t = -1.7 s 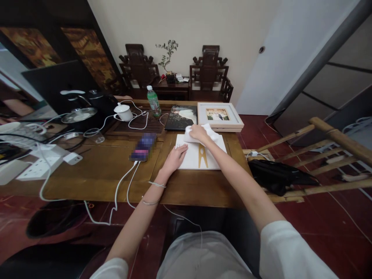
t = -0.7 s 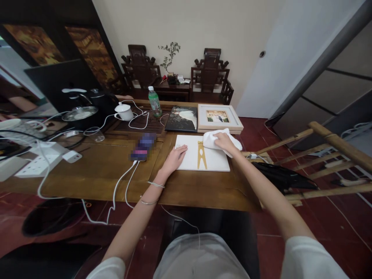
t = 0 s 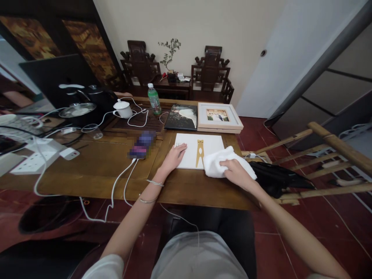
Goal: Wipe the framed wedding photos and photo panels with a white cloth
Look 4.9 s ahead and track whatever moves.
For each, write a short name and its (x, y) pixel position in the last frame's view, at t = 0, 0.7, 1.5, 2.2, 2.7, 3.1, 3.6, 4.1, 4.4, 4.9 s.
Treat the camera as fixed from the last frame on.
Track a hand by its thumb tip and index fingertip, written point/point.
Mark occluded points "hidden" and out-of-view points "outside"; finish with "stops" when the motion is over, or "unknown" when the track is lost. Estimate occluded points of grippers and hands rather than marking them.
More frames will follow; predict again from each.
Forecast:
white cloth: (227, 162) (223, 148) (217, 142) (208, 145) (206, 154) (207, 144) (191, 158) (200, 134) (199, 133) (229, 156)
left hand: (184, 151)/(190, 149) (184, 151)/(190, 148) (184, 151)/(190, 148) (184, 151)/(186, 144) (182, 151)/(186, 144) (183, 150)/(186, 144) (176, 141)/(181, 138) (184, 151)/(188, 147) stops
right hand: (228, 173)/(226, 175) (221, 155)/(216, 156) (211, 143)/(205, 142) (206, 151)/(200, 152) (202, 165)/(196, 166) (201, 149)/(195, 150) (192, 165)/(187, 170) (190, 139)/(186, 137) (190, 134)/(187, 133) (229, 163)/(224, 165)

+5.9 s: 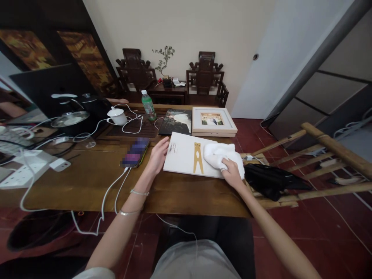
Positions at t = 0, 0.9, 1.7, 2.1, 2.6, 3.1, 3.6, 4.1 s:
white cloth: (223, 157) (262, 158) (259, 149) (227, 159) (224, 157) stops
white couple portrait photo panel: (198, 156) (221, 151) (186, 182) (173, 156) (169, 131) (178, 115) (192, 113) (194, 112)
dark wedding photo panel: (176, 122) (176, 122) (176, 122) (176, 122) (176, 122) (170, 123) (165, 124) (166, 136)
left hand: (169, 143)/(170, 138) (186, 173)/(185, 166) (167, 191)/(163, 180) (165, 170)/(160, 161) (174, 138)/(168, 133) (177, 139)/(177, 138) (169, 127)/(171, 128) (164, 144)/(163, 142)
right hand: (223, 170)/(217, 168) (236, 164)/(243, 161) (265, 146)/(269, 144) (214, 176)/(217, 177) (182, 145)/(173, 137) (199, 127)/(185, 118) (214, 126)/(200, 116) (216, 126)/(202, 115)

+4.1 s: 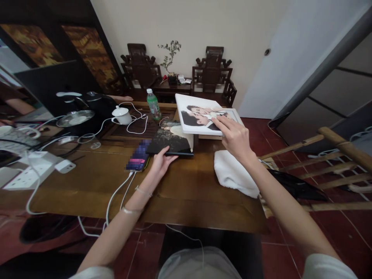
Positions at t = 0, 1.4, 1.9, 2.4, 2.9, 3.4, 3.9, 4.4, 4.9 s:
white cloth: (234, 173) (234, 173) (234, 173) (234, 173) (236, 166) (241, 169) (282, 187) (286, 169) (236, 169)
white couple portrait photo panel: (203, 115) (181, 123) stops
dark wedding photo panel: (172, 139) (183, 181) (183, 183) (183, 182) (181, 179) (181, 180) (192, 188) (198, 170) (200, 163)
left hand: (170, 148)/(168, 145) (177, 213)/(171, 205) (175, 212)/(171, 208) (176, 212)/(166, 203) (173, 209)/(166, 199) (173, 206)/(167, 193) (170, 201)/(170, 188) (170, 157)/(173, 161) (178, 157)/(172, 155)
right hand: (227, 131)/(211, 119) (186, 132)/(181, 125) (183, 139)/(181, 129) (183, 137)/(182, 127) (240, 187)/(233, 180) (227, 171)/(223, 173) (288, 170)/(281, 178) (276, 170)/(276, 166) (240, 189)/(218, 180)

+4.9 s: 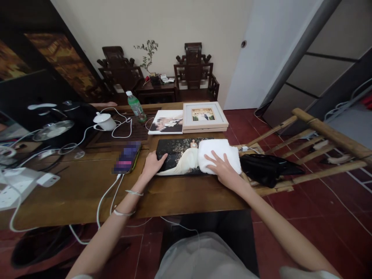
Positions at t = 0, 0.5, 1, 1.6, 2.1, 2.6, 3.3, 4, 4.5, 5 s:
white cloth: (219, 156) (218, 151) (218, 158) (213, 143) (213, 149) (210, 140) (210, 139) (213, 153) (212, 146) (213, 145)
left hand: (166, 154)/(161, 154) (168, 154)/(162, 152) (171, 158)/(169, 147) stops
right hand: (226, 174)/(206, 169) (224, 164)/(211, 159) (220, 176)/(206, 172) (214, 157)/(201, 151) (216, 163)/(202, 159) (212, 151)/(199, 147) (210, 150)/(199, 146) (217, 168)/(203, 163) (215, 160)/(201, 155) (215, 156)/(203, 151)

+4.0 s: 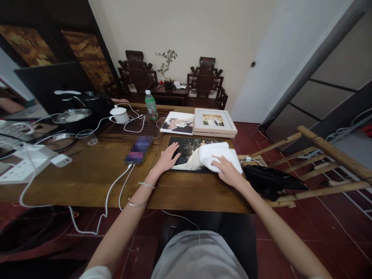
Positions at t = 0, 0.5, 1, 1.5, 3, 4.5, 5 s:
white cloth: (219, 157) (219, 151) (219, 150) (223, 168) (203, 138) (202, 167) (199, 139)
right hand: (223, 171)/(210, 166) (222, 164)/(208, 157) (222, 160)/(210, 154) (228, 187)/(212, 181) (202, 143)/(193, 141) (202, 184)/(188, 178) (196, 145)/(187, 140)

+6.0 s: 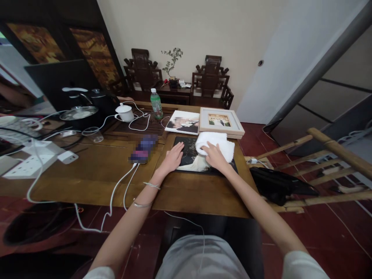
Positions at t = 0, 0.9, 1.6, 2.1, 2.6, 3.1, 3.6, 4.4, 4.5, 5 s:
white cloth: (215, 146) (218, 147) (219, 141) (234, 173) (226, 141) (233, 175) (222, 141) (221, 159) (217, 147) (218, 151)
right hand: (210, 156)/(200, 149) (215, 155)/(204, 149) (219, 146)/(210, 138) (241, 193)/(223, 185) (227, 147)/(217, 143) (241, 195)/(223, 189) (224, 146)/(214, 142) (225, 173)/(211, 169) (219, 156)/(208, 153) (220, 164)/(206, 159)

